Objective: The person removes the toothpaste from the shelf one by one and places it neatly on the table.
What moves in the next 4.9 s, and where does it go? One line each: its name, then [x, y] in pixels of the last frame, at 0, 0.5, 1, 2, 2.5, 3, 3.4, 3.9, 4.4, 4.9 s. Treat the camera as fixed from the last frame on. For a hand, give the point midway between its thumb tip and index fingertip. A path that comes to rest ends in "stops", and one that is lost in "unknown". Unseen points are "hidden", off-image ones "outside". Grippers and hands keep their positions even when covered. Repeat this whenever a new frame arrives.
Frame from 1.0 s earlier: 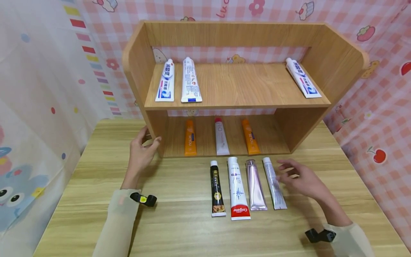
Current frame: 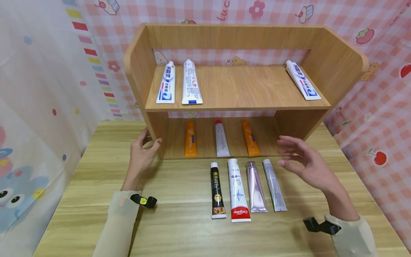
white and blue toothpaste tube: [303, 81] [303, 81] [303, 81] [303, 81] [303, 81] [303, 81] [302, 81] [297, 81] [295, 82] [293, 83]
right hand: [275, 149] [281, 137] [289, 121] [303, 83] [306, 68] [298, 64] [291, 69] [290, 73] [286, 78] [284, 78]

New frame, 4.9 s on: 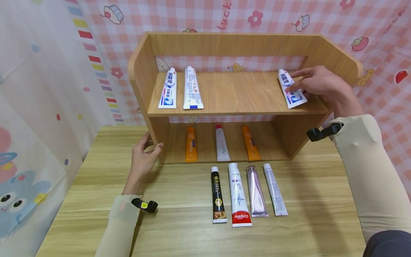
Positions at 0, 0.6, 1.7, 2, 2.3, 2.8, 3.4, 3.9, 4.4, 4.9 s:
white and blue toothpaste tube: [292, 89] [293, 87] [295, 85] [296, 87] [295, 90] [297, 99] [298, 115] [299, 129] [300, 144] [295, 155]
right hand: [283, 83] [285, 82] [288, 79] [289, 81] [289, 84] [291, 95] [293, 110] [294, 125] [295, 139] [289, 149]

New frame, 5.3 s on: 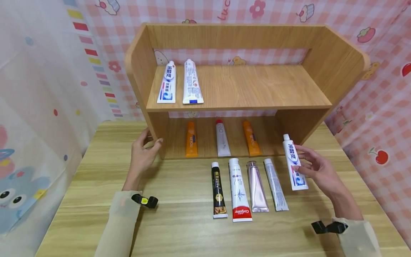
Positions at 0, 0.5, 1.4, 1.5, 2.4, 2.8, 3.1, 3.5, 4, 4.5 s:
white and blue toothpaste tube: [294, 163] [293, 173] [292, 182] [292, 182] [291, 183] [291, 183] [293, 186] stops
right hand: [288, 155] [285, 164] [284, 173] [283, 173] [284, 176] [286, 176] [285, 172] [286, 163] [281, 149] [276, 139]

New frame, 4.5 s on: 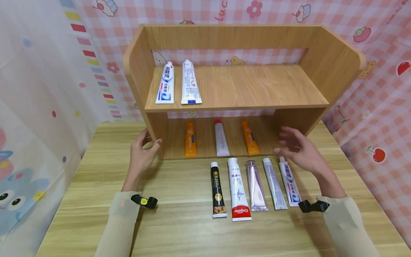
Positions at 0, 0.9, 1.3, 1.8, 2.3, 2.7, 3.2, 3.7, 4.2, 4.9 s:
right hand: [274, 138] [264, 129] [260, 129] [255, 129] [251, 130] [249, 131] [247, 133] [246, 133] [246, 136] [247, 137]

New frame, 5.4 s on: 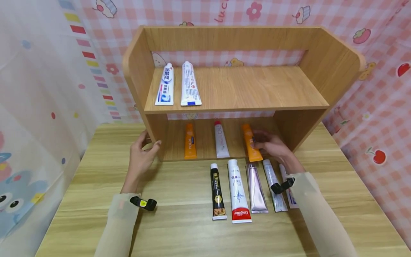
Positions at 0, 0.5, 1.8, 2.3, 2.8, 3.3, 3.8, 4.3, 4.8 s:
orange toothpaste tube: [252, 143] [255, 141] [281, 149] [293, 157] [301, 167] [305, 175] stops
right hand: [249, 139] [253, 137] [276, 143] [288, 150] [295, 159] [299, 167] [297, 170] [298, 174] [299, 168]

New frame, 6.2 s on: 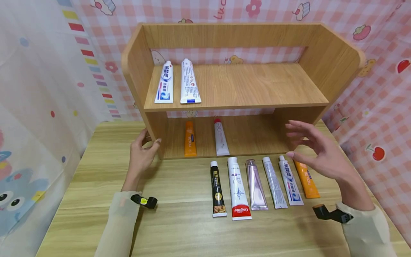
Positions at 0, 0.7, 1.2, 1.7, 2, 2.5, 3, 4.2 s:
right hand: [284, 138] [274, 119] [262, 103] [248, 89] [241, 84] [232, 76] [218, 73] [189, 75]

